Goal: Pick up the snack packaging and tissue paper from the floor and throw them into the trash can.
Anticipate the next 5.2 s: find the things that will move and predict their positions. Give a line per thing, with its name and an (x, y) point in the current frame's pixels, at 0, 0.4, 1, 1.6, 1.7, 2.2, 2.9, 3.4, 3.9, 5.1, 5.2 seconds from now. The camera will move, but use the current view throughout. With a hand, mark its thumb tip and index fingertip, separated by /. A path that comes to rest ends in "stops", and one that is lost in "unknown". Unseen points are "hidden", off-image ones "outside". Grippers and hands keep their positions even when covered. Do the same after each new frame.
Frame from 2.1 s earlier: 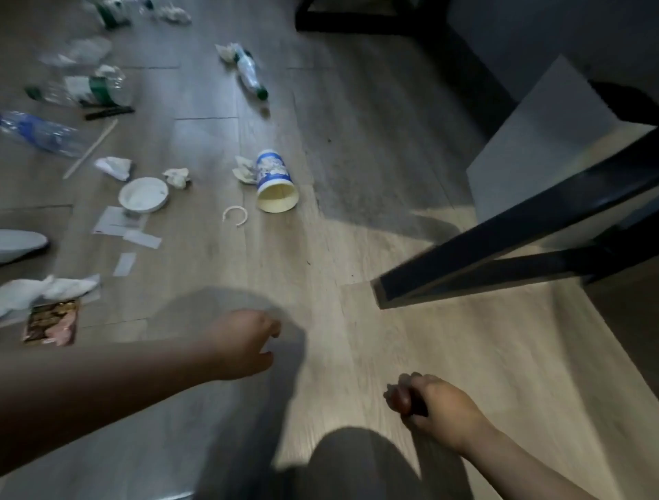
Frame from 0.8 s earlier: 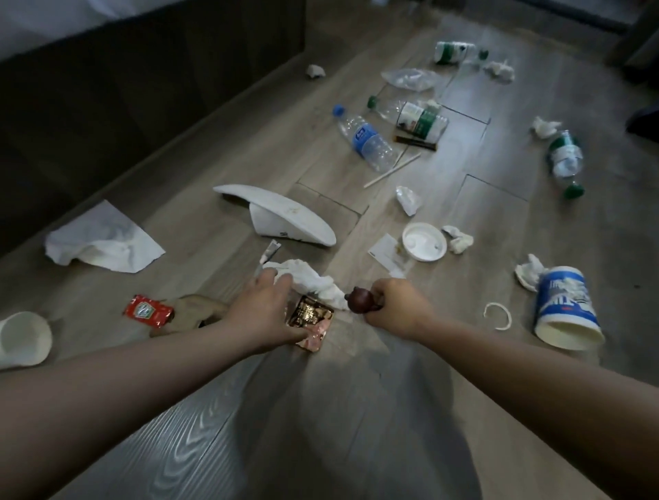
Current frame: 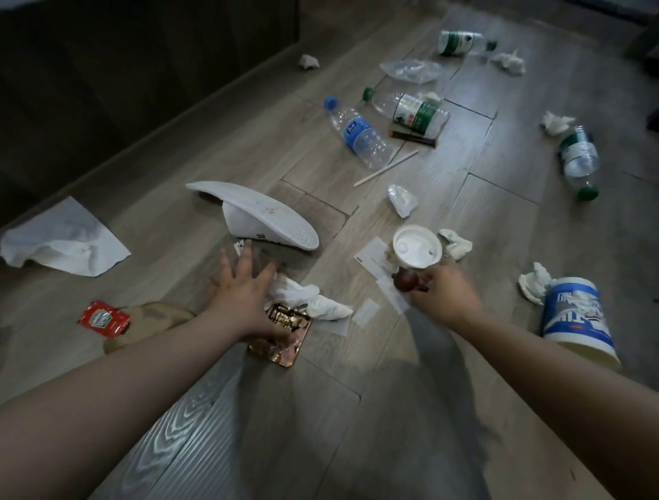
dark red snack casing: (407, 279) (390, 274) (414, 317) (419, 323) (420, 324) (371, 307) (387, 293) (403, 297) (469, 289) (359, 309) (362, 306)
gold and pink snack wrapper: (281, 336) (286, 333) (295, 338) (293, 338) (294, 337) (293, 335) (289, 333) (289, 333) (291, 332) (280, 336) (279, 338)
crumpled white tissue: (309, 300) (317, 303) (327, 318) (326, 314) (327, 313) (326, 310) (322, 307) (321, 306) (321, 306) (308, 306) (307, 307)
flat white paper packet: (374, 256) (374, 256) (374, 256) (374, 256) (374, 256) (374, 256) (366, 275) (377, 280) (447, 279) stops
small translucent strip: (393, 296) (393, 296) (393, 296) (393, 296) (393, 296) (393, 296) (393, 296) (393, 296) (393, 296) (351, 305) (355, 304)
left hand: (294, 338)/(275, 261) (294, 342)/(282, 275) (301, 362)/(301, 294) (300, 356)/(288, 313) (301, 356)/(288, 314) (298, 348)/(285, 306) (297, 348)/(281, 309) (299, 351)/(281, 308) (301, 347)/(283, 309) (291, 351)/(279, 317) (289, 353)/(278, 315)
right hand: (415, 294)/(426, 299) (398, 283)/(402, 279) (376, 311)/(373, 241) (396, 344)/(395, 301) (409, 348)/(416, 311) (377, 317)/(390, 275) (371, 299)/(383, 265) (392, 305)/(393, 294) (448, 297)/(459, 278) (359, 313)/(361, 306) (361, 313)/(362, 306)

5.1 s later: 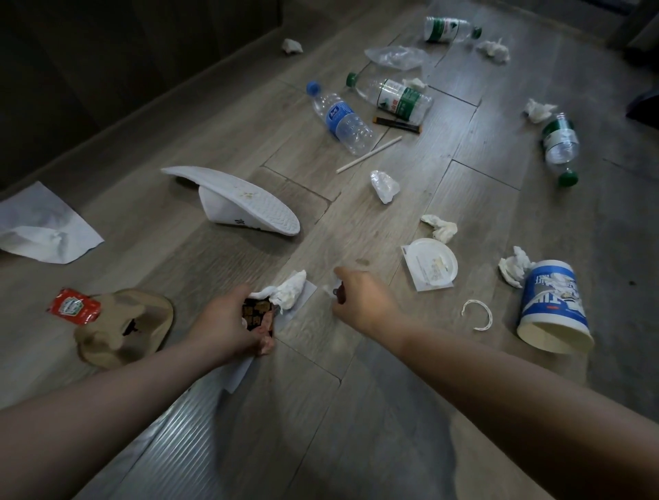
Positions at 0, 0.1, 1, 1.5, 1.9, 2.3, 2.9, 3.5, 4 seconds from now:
dark red snack casing: (340, 294) (343, 291) hidden hidden hidden hidden hidden hidden (466, 284)
gold and pink snack wrapper: (258, 322) (257, 324) (285, 317) (285, 349) (296, 328) (291, 359) (285, 330) (311, 340) (295, 306)
crumpled white tissue: (287, 291) (286, 292) (307, 295) (309, 284) (320, 300) (310, 301) (315, 311) (318, 297) (309, 246)
round white plastic lid: (435, 262) (435, 262) (421, 262) (422, 252) (419, 254) (417, 267) (423, 276) (427, 286) (455, 253)
flat white paper packet: (426, 267) (426, 267) (414, 264) (415, 257) (413, 255) (413, 268) (424, 275) (426, 287) (446, 265)
left hand: (269, 336)/(258, 302) (268, 338)/(257, 300) (314, 328)/(289, 267) (304, 294)/(291, 272) (319, 324)/(313, 278) (302, 318)/(297, 301) (291, 294)/(283, 304) (321, 303)/(311, 295) (310, 265)/(297, 260)
right hand: (339, 298)/(342, 290) (341, 298)/(342, 291) (413, 268)/(434, 234) (405, 266)/(421, 247) (401, 270)/(421, 230) (400, 283)/(421, 243) (408, 290)/(427, 249) (412, 297)/(430, 260) (429, 281)/(440, 234)

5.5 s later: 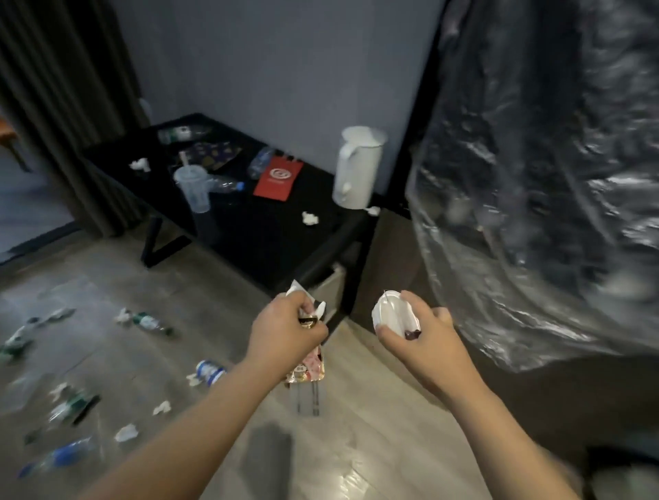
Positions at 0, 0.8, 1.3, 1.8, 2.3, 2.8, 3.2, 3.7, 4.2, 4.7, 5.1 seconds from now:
dark red snack casing: (413, 334) outside hidden hidden outside outside outside outside outside outside outside
gold and pink snack wrapper: (307, 363) outside outside outside outside outside outside outside outside hidden hidden
crumpled white tissue: (318, 309) outside outside outside outside outside hidden hidden hidden outside outside
round white plastic lid: (393, 313) outside hidden hidden outside outside outside outside outside outside outside
flat white paper packet: (393, 314) outside hidden hidden outside outside outside outside outside hidden hidden
left hand: (320, 325)/(313, 318) outside outside outside outside outside outside outside outside outside outside
right hand: (379, 328)/(398, 287) outside unknown

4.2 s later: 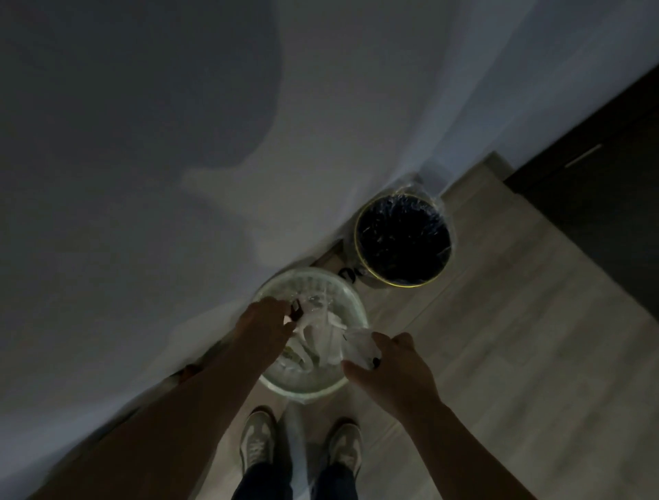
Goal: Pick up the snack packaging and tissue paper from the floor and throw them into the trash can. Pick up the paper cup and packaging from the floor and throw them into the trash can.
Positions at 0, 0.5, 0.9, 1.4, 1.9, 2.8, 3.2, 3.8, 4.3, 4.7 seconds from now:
dark red snack casing: (376, 362) (338, 328) (314, 306) (314, 306) hidden hidden hidden hidden hidden hidden
round white plastic lid: (359, 346) (298, 324) (289, 333) (289, 333) hidden hidden hidden hidden hidden hidden
left hand: (294, 315)/(288, 303) (250, 346)/(247, 338) (218, 396)/(221, 372) (166, 462)/(158, 447) unknown
right hand: (343, 363)/(367, 332) (289, 341)/(316, 304) (307, 347)/(310, 311) (296, 449)/(288, 379) unknown

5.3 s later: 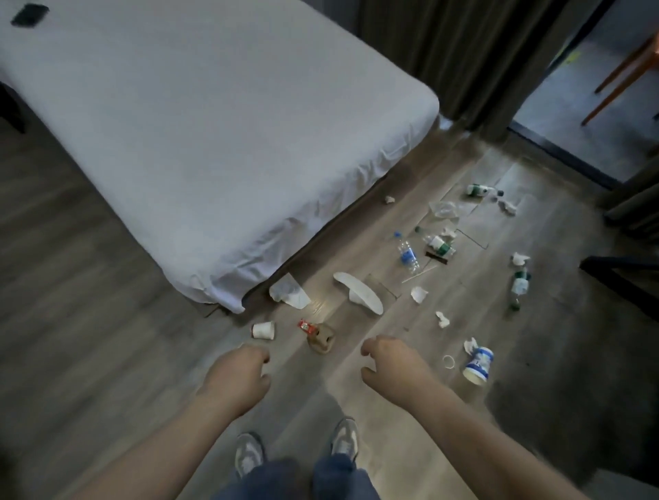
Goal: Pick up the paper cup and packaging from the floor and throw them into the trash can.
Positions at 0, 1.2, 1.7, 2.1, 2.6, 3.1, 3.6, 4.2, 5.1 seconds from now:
black stick sachet: hidden (253, 383) (264, 370) (265, 353) (262, 347) (264, 346) hidden hidden hidden
white paper cup with red stripes: (264, 331) (264, 331) (264, 331) (264, 331) (265, 332) (262, 334) (259, 348) (266, 353) (277, 347)
red ketchup packet: (308, 328) (308, 328) (308, 328) (306, 327) (304, 323) (301, 304) (295, 297) (309, 316) (326, 333)
white paper napkin: (289, 292) (289, 292) (289, 292) (289, 292) (289, 292) (289, 292) (283, 290) (298, 310) (314, 325)
brown cardboard cup holder: (321, 338) hidden (311, 343) stops
left hand: (268, 368)/(267, 356) (253, 383)/(260, 364) (261, 374)/(256, 369) (260, 357)/(258, 355) (265, 350)/(261, 320) (264, 347)/(256, 333) (265, 362)/(259, 340) (271, 364)/(263, 349) (277, 359)/(274, 346)
right hand: (364, 363)/(362, 348) (306, 365)/(301, 357) (311, 351)/(310, 347) (305, 339)/(307, 331) (299, 329)/(300, 320) (296, 306)/(295, 303) (289, 307)/(291, 289) (300, 320)/(304, 319) (313, 348)/(318, 317)

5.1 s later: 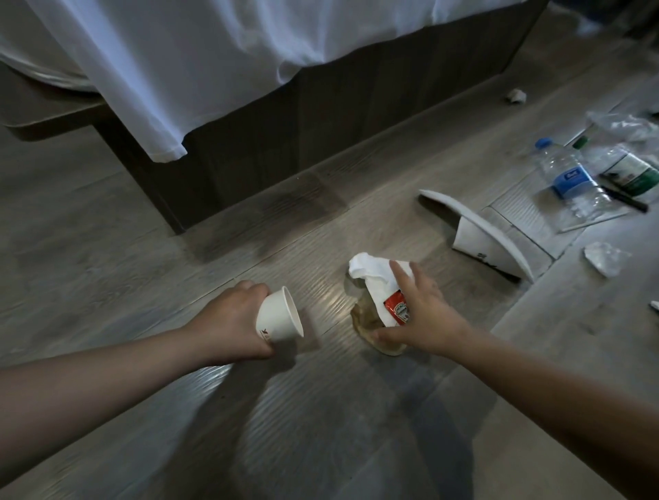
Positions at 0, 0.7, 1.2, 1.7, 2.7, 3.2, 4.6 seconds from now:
white paper cup with red stripes: (277, 316) (280, 312) (309, 231) hidden hidden hidden hidden
white paper napkin: (378, 278) (381, 275) (420, 239) hidden hidden hidden hidden
brown cardboard cup holder: (375, 325) (374, 318) (417, 266) hidden hidden hidden hidden
left hand: (273, 348)/(270, 309) (279, 344)/(270, 307) (328, 261)/(302, 226) unknown
right hand: (374, 333)/(392, 258) (365, 320)/(374, 274) (403, 253)/(425, 236) unknown

